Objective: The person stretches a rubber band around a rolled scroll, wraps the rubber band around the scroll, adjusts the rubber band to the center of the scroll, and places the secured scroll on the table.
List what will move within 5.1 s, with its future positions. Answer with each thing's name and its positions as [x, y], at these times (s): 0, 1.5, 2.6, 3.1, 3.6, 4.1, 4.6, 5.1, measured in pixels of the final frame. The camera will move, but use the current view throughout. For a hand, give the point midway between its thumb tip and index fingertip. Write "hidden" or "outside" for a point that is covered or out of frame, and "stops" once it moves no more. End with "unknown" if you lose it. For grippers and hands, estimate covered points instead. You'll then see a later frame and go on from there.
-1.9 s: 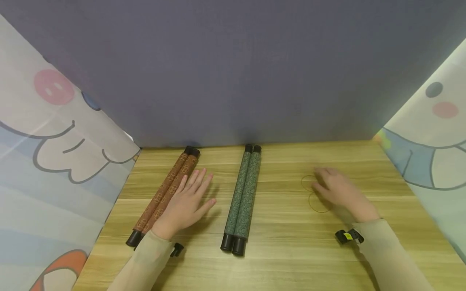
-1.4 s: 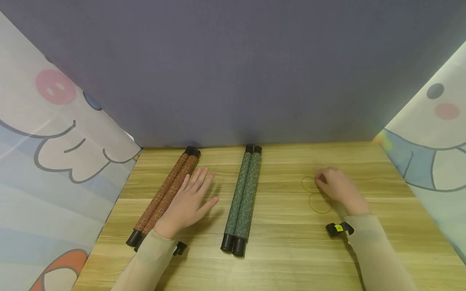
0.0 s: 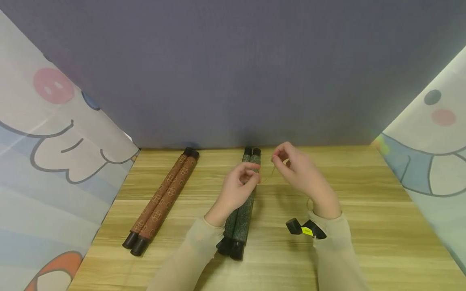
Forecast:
thin yellow rubber band: [270, 167] [258, 164] [260, 179] [261, 178] [261, 180] [270, 181] [274, 179] [274, 179]
left hand: [260, 172] [248, 170] [259, 186] [258, 184] [261, 189] [257, 189] [245, 200] [247, 205]
right hand: [275, 158] [268, 165] [254, 182] [254, 179] [255, 183] [265, 181] [268, 179] [269, 178]

